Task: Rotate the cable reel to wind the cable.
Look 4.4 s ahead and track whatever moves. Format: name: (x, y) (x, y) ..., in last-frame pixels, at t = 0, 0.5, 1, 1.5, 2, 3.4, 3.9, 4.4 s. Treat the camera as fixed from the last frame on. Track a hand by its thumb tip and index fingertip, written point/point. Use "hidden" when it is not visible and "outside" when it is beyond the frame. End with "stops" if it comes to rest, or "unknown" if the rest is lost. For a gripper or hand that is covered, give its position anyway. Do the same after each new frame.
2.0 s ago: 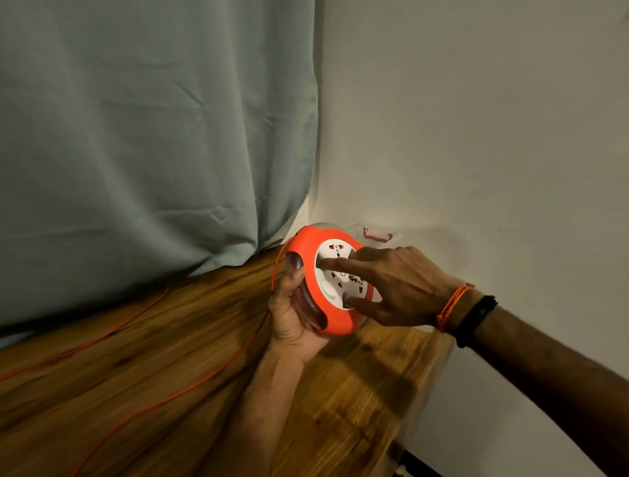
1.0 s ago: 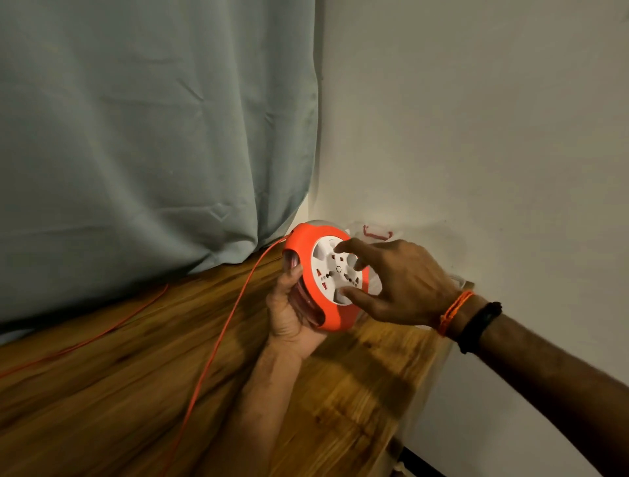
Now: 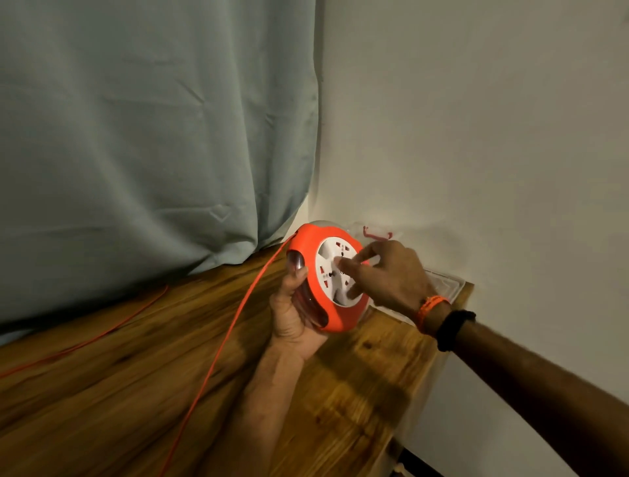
right hand: (338, 256)/(348, 269) (331, 291)/(319, 244) (341, 286)/(350, 298) (340, 285)/(333, 243) (327, 279)/(329, 240) (348, 295)/(353, 299) (338, 283)/(337, 246) (333, 291)/(319, 248)

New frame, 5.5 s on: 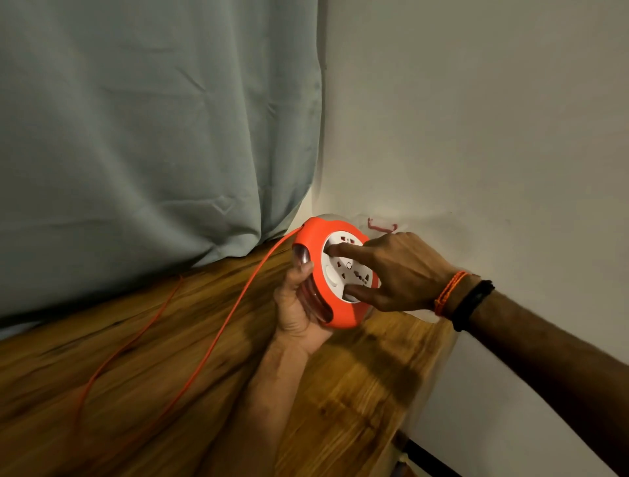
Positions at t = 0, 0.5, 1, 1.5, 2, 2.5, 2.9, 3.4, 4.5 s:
right hand: (341, 284)/(322, 241) (343, 248)/(347, 274) (342, 283)/(334, 238) (334, 260)/(352, 244) (342, 255)/(358, 251) (340, 289)/(323, 243) (342, 259)/(360, 260) (342, 272)/(349, 242) (337, 260)/(357, 251)

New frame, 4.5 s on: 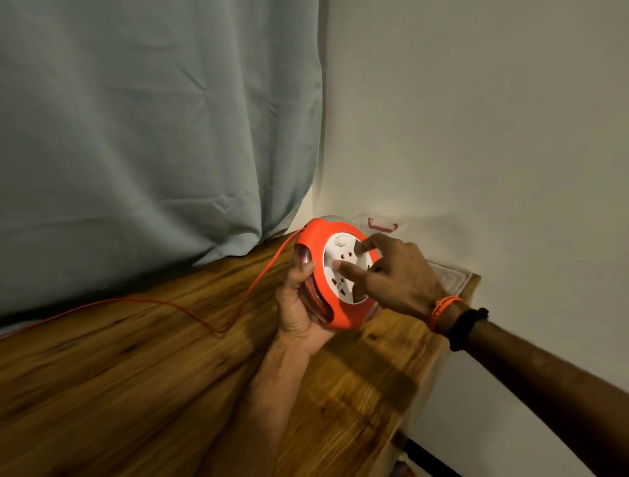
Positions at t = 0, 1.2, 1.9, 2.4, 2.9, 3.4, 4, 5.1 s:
right hand: (337, 259)/(357, 249) (332, 256)/(353, 252) (346, 289)/(316, 251) (335, 246)/(352, 275) (349, 289)/(333, 239) (338, 267)/(353, 252) (347, 261)/(356, 238) (344, 244)/(357, 261)

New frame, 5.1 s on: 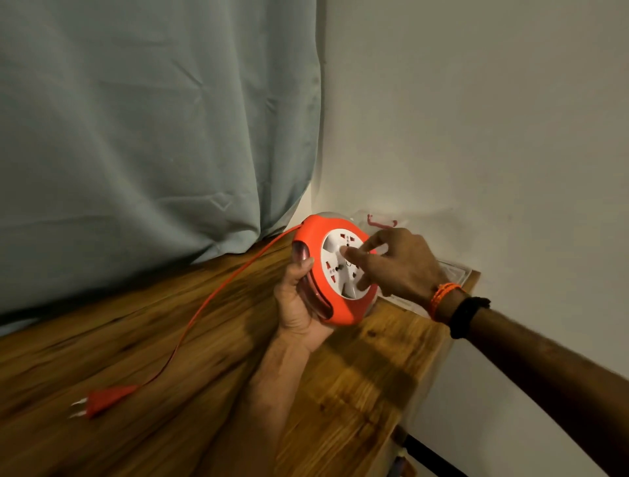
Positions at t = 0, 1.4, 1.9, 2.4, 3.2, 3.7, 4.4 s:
orange and white cable reel: (336, 269) (332, 268) (337, 269) (335, 271) (336, 270) (340, 273) (333, 287)
right hand: (344, 241)/(357, 257) (346, 263)/(352, 234) (343, 280)/(326, 238) (344, 274)/(354, 292) (343, 284)/(327, 242) (331, 263)/(352, 246) (363, 252)/(355, 259)

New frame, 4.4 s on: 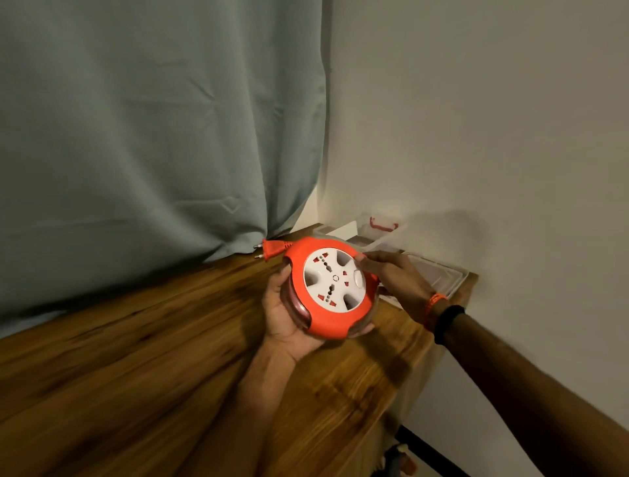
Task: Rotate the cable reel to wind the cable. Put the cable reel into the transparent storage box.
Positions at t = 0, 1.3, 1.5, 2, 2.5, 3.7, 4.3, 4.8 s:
orange and white cable reel: (330, 286) (192, 318) (192, 318) (185, 320) (185, 320) (185, 320) (189, 319) (198, 323)
clear storage box with red handles: (362, 238) (362, 238) (362, 238) (362, 238) (363, 226) (318, 317) (317, 309) (317, 309)
left hand: (299, 264)/(343, 256) (162, 327)/(148, 325) (170, 315)/(153, 314) (308, 269)/(295, 254) (356, 259)/(353, 241) (293, 337)/(284, 313) (164, 301)/(153, 308) (174, 311)/(158, 309)
right hand: (357, 255)/(350, 261) (226, 311)/(224, 307) (233, 301)/(237, 287) (339, 267)/(343, 246) (367, 267)/(367, 237) (324, 329)/(329, 304) (258, 274)/(262, 265) (203, 289)/(219, 292)

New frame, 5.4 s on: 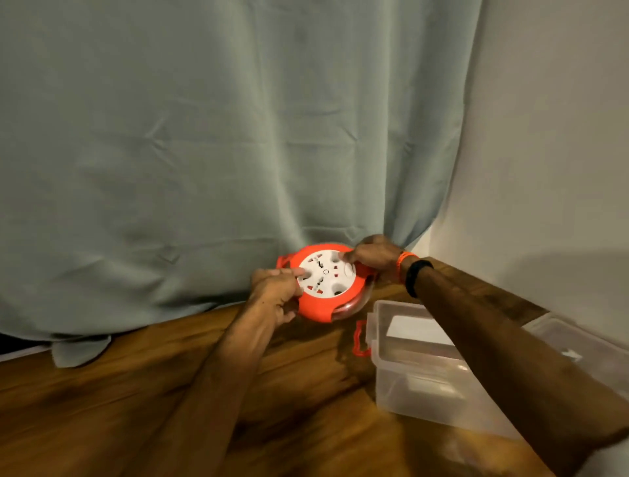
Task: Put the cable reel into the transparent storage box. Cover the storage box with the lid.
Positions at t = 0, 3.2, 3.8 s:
orange and white cable reel: (327, 279) (440, 355) (440, 355)
clear plastic lid: (580, 359) (568, 330) (485, 230)
left hand: (301, 295)/(311, 271) (551, 305)/(534, 288) (482, 210)/(472, 181)
right hand: (338, 259)/(350, 260) outside (564, 230)/(530, 260)

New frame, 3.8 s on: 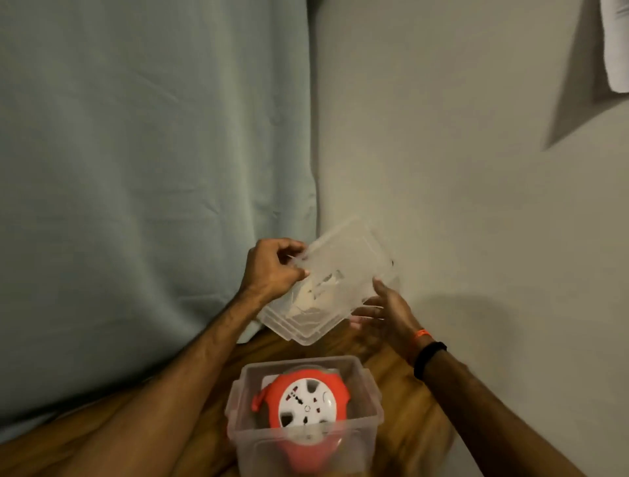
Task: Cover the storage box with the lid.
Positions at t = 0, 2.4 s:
clear plastic lid: (327, 283) (306, 391)
left hand: (311, 271)/(303, 247) (247, 365)/(233, 369)
right hand: (371, 279)/(359, 305) (356, 357)/(354, 367)

